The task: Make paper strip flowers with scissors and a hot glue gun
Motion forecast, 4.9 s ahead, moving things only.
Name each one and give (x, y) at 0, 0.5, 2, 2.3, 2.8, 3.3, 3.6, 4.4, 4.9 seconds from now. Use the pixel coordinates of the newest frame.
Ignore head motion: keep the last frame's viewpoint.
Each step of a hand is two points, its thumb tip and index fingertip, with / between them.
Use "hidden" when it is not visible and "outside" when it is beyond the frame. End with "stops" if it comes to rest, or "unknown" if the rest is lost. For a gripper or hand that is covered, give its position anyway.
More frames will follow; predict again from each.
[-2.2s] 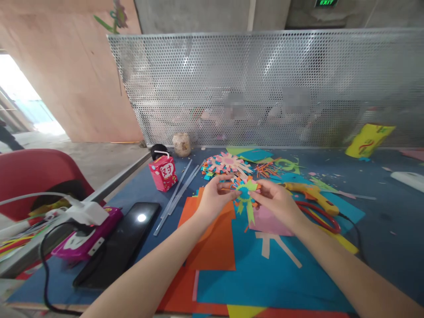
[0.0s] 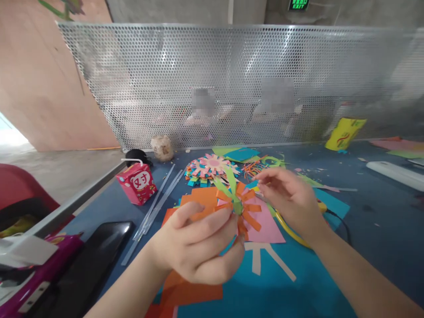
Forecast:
left hand: (232, 241)/(233, 247) (243, 247)/(245, 252) (244, 238)/(252, 250) (248, 243)/(252, 244) (247, 241)/(251, 240) (246, 238)/(249, 237) (246, 240)/(251, 240) (245, 238)/(250, 239) (240, 231)/(244, 231)
right hand: (261, 185)/(258, 181) (246, 197)/(245, 186) (249, 195)/(246, 190) (247, 197)/(243, 191) (258, 188)/(256, 179) (247, 196)/(242, 192) (246, 200)/(240, 195) (263, 179)/(265, 174) (251, 197)/(243, 198)

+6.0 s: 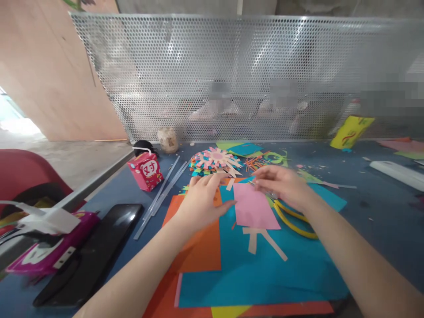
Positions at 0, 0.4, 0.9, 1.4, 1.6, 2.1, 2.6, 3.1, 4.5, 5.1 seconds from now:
left hand: (233, 203)/(230, 179) (228, 195)/(232, 179) (231, 201)/(239, 179) (230, 195)/(234, 174) (229, 195)/(235, 171) (238, 199)/(238, 171) (236, 200)/(237, 171) (224, 185)/(215, 165) (226, 182)/(224, 174) (238, 201)/(232, 178)
right hand: (256, 180)/(254, 177) (244, 194)/(240, 188) (244, 197)/(239, 193) (246, 194)/(242, 188) (246, 191)/(243, 186) (242, 195)/(240, 185) (241, 194)/(239, 186) (251, 187)/(242, 183) (250, 184)/(252, 176) (243, 191)/(244, 184)

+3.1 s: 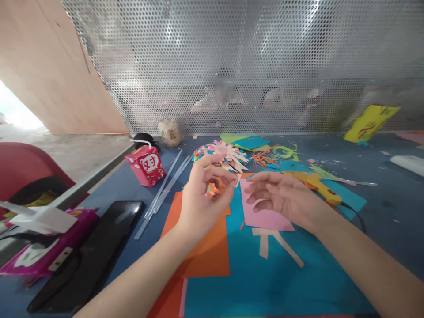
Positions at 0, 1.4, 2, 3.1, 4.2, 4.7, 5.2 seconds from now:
left hand: (233, 183)/(223, 160) (234, 178)/(231, 170) (248, 200)/(240, 174) (235, 201)/(240, 173) (253, 229)/(259, 205) (253, 224)/(260, 213) (258, 230)/(264, 217)
right hand: (265, 185)/(253, 180) (262, 181)/(264, 172) (254, 189)/(254, 181) (260, 180)/(264, 175) unknown

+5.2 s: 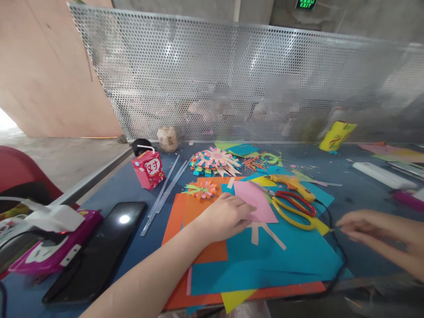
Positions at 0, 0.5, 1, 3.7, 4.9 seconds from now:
pink paper sheet: (254, 201) (249, 197) (249, 197) (256, 181) (224, 172)
yellow hot glue gun: (295, 185) (295, 185) (295, 185) hidden (289, 179)
left hand: (251, 222)/(256, 212) (268, 233)/(270, 220) (252, 217)/(263, 211) (248, 188)/(239, 174) (219, 178)/(213, 178)
right hand: (339, 235)/(334, 229) (272, 218)/(266, 223) (269, 205)/(263, 209) (277, 157)/(262, 154) (282, 192)/(291, 195)

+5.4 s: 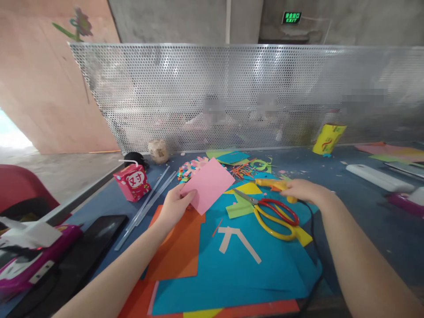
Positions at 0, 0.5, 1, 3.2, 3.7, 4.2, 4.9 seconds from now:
pink paper sheet: (208, 184) (206, 183) (194, 174) (199, 180) (198, 178) (204, 180) (204, 186)
scissors with red and yellow handles: (268, 212) (268, 212) (267, 212) (247, 208) stops
left hand: (199, 191)/(196, 191) (199, 193)/(192, 186) (189, 186)/(174, 176) (195, 191)/(169, 173) (194, 192)/(169, 173) (197, 195)/(174, 174) (201, 198)/(178, 175)
right hand: (281, 193)/(284, 192) (268, 188)/(277, 193) (269, 218)/(270, 212) (237, 214)/(243, 212) stops

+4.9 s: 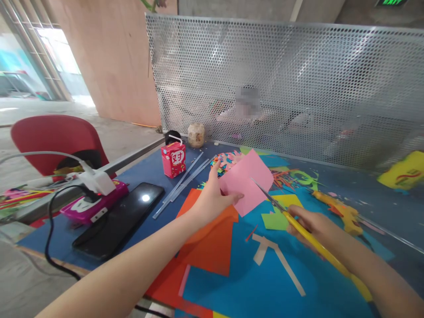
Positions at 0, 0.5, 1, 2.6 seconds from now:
pink paper sheet: (247, 182) (248, 190) (250, 197) (250, 183)
scissors with red and yellow handles: (293, 221) (290, 221) (286, 219) (301, 215)
left hand: (243, 194)/(219, 162) (247, 201)/(225, 165) (250, 207)/(229, 168) (253, 195)/(244, 192)
right hand: (279, 226)/(288, 225) (277, 225)/(286, 226) (274, 223)/(285, 228) (281, 208)/(296, 203)

